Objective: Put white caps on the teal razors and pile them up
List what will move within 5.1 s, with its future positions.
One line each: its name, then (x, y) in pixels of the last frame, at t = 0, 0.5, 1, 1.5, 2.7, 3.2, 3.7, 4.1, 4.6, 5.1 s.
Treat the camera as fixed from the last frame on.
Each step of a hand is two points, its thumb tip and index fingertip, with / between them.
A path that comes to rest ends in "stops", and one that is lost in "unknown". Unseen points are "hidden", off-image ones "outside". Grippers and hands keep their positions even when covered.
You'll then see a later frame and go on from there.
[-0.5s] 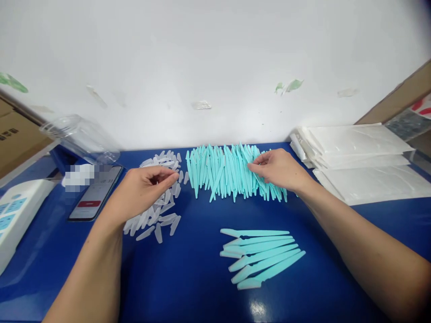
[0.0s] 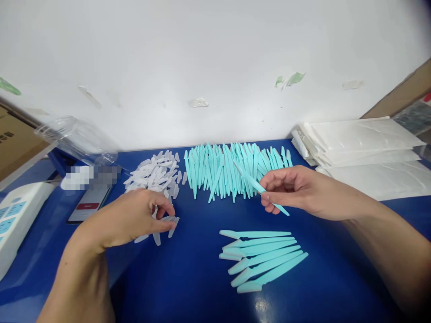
teal razor: (260, 188) (255, 202) (257, 202) (259, 202) (262, 204) (256, 210) (253, 233) stops
translucent white cap: (170, 220) (186, 214) (215, 195) (219, 195) (225, 202) (234, 213) (232, 233) stops
teal razor: hidden hidden hidden hidden hidden hidden hidden hidden (262, 166) (261, 186)
left hand: (175, 221)/(172, 220) (190, 216)/(184, 221) (213, 190)/(206, 193) (216, 191)/(208, 195) (221, 193)/(213, 201) (238, 210)/(236, 218) (238, 236)/(239, 245) (200, 183)/(190, 196) (196, 182)/(187, 194) (174, 208)/(171, 211)
right hand: (261, 205)/(265, 201) (260, 211)/(259, 209) (257, 207)/(257, 216) (260, 204)/(259, 217) (266, 208)/(267, 218) (260, 219)/(263, 226) unknown

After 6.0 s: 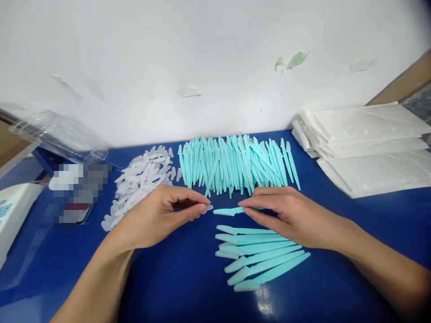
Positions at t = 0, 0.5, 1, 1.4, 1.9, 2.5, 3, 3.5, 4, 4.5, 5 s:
teal razor: (246, 210) (251, 206) (252, 203) (254, 200) (248, 209) (245, 229) (255, 228) (254, 222) (252, 216) (254, 222) (254, 222)
translucent white cap: (206, 208) (206, 204) (218, 205) (213, 199) (228, 212) (225, 229) (228, 231) (227, 223) (227, 216) (227, 219) (227, 221)
left hand: (208, 208)/(210, 211) (209, 206)/(216, 203) (217, 198)/(218, 218) (212, 195)/(217, 207) (231, 208)/(228, 232) (232, 231)/(236, 235) (234, 239)/(240, 231) (232, 230)/(238, 223) (228, 220)/(235, 218) (229, 228)/(237, 226) (237, 235)/(246, 233)
right hand: (247, 213)/(237, 212) (252, 208)/(245, 210) (256, 206)/(251, 211) (258, 203)/(264, 216) (249, 211)/(242, 216) (252, 230)/(255, 238) (265, 179)/(269, 185) (269, 174)/(273, 177) (268, 175)/(270, 174) (267, 174)/(269, 174) (268, 161)/(271, 160)

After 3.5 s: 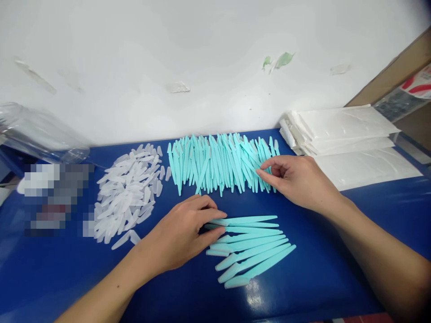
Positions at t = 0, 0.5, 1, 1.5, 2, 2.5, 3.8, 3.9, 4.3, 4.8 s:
teal razor: hidden hidden hidden (256, 160) (263, 152) (257, 162) (242, 188) (241, 189) (245, 187) (242, 193)
translucent white cap: hidden hidden hidden hidden hidden hidden (170, 206) (173, 206) (200, 186) (214, 195)
left hand: (222, 228)/(228, 221) (218, 218)/(225, 216) (220, 226)/(228, 224) (228, 233)/(236, 230) (179, 191)/(183, 183) (207, 215)/(209, 214) (165, 209)/(165, 212) (169, 209)/(170, 213) (196, 188)/(200, 186) (210, 196)/(216, 194)
right hand: (258, 171)/(262, 175) (257, 172)/(259, 172) (257, 172)/(258, 172) (257, 159)/(260, 158) (263, 156)/(264, 160) (250, 161)/(258, 164) (243, 195)/(251, 207) (242, 196)/(250, 208) (246, 195)/(261, 206) (245, 200)/(260, 210)

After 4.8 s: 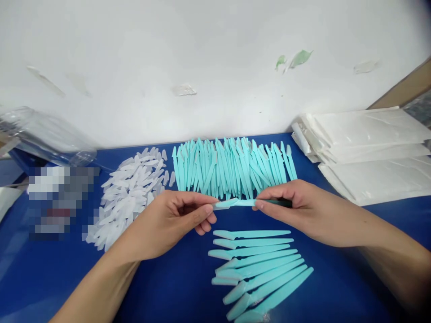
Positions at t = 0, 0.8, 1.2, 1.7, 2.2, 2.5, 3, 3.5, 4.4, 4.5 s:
teal razor: (251, 203) (257, 198) (257, 197) (253, 217) (251, 235) (253, 242) stops
translucent white cap: (220, 205) (218, 196) (215, 196) (227, 221) (227, 235) (223, 244) stops
teal razor: hidden hidden hidden hidden hidden hidden (264, 167) (265, 167) (256, 180) (255, 185)
left hand: (215, 207)/(222, 204) (211, 199)/(212, 194) (209, 199)/(207, 195) (225, 220)/(227, 221) (224, 230)/(229, 231) (190, 190)/(187, 196) (171, 180)/(166, 185) (175, 194)/(168, 197) (159, 195)/(151, 198) (163, 197)/(157, 198)
right hand: (255, 213)/(271, 225) (260, 209)/(280, 220) (261, 208)/(280, 219) (252, 218)/(256, 229) (252, 222)/(269, 242) (257, 170)/(265, 174) (263, 167)/(269, 172) (264, 179)/(269, 175) (260, 191)/(258, 187) (259, 197)/(261, 196)

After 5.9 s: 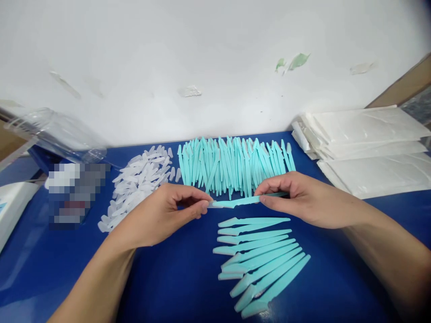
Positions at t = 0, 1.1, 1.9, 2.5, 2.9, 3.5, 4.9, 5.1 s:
teal razor: (248, 200) (252, 214) stops
translucent white cap: (214, 205) (229, 222) stops
teal razor: hidden hidden (265, 177) (253, 197) (253, 198) (247, 197) (251, 196) (251, 196)
translucent white cap: hidden hidden (160, 199) (203, 196) (211, 201) (212, 197) (212, 194) (209, 193)
left hand: (212, 205)/(213, 207) (208, 200)/(196, 214) (164, 196)/(154, 201) (200, 199)/(203, 203) (210, 202)/(212, 210) (208, 197)/(212, 196) (208, 190)/(201, 197) (205, 190)/(199, 196)
right hand: (256, 206)/(260, 211) (258, 192)/(290, 206) (258, 190)/(265, 189) (255, 204)/(265, 210) (253, 205)/(264, 212) (249, 204)/(255, 210) (254, 206)/(260, 211) (254, 204)/(258, 210)

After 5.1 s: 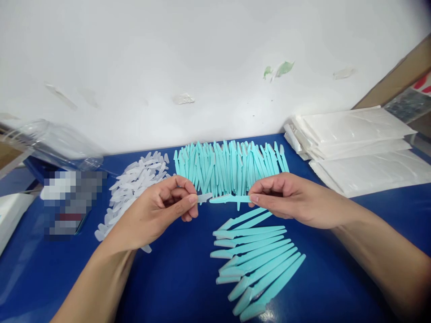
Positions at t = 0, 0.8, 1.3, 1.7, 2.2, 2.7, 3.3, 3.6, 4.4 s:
teal razor: (246, 198) (247, 236) (253, 246) stops
translucent white cap: (204, 197) (224, 239) (223, 251) stops
teal razor: hidden hidden (239, 188) (249, 185) (246, 206) (247, 211) (248, 208) (251, 203) (249, 200)
translucent white cap: hidden hidden hidden hidden (159, 198) (186, 210) (205, 206) (206, 201) (214, 201)
left hand: (200, 194)/(195, 200) (230, 237)/(224, 250) (184, 186)/(167, 202) (171, 182)/(156, 197) (164, 199)/(157, 202) (190, 204)/(194, 191) (206, 198)/(200, 200) (208, 196)/(209, 197) (217, 197)/(215, 204)

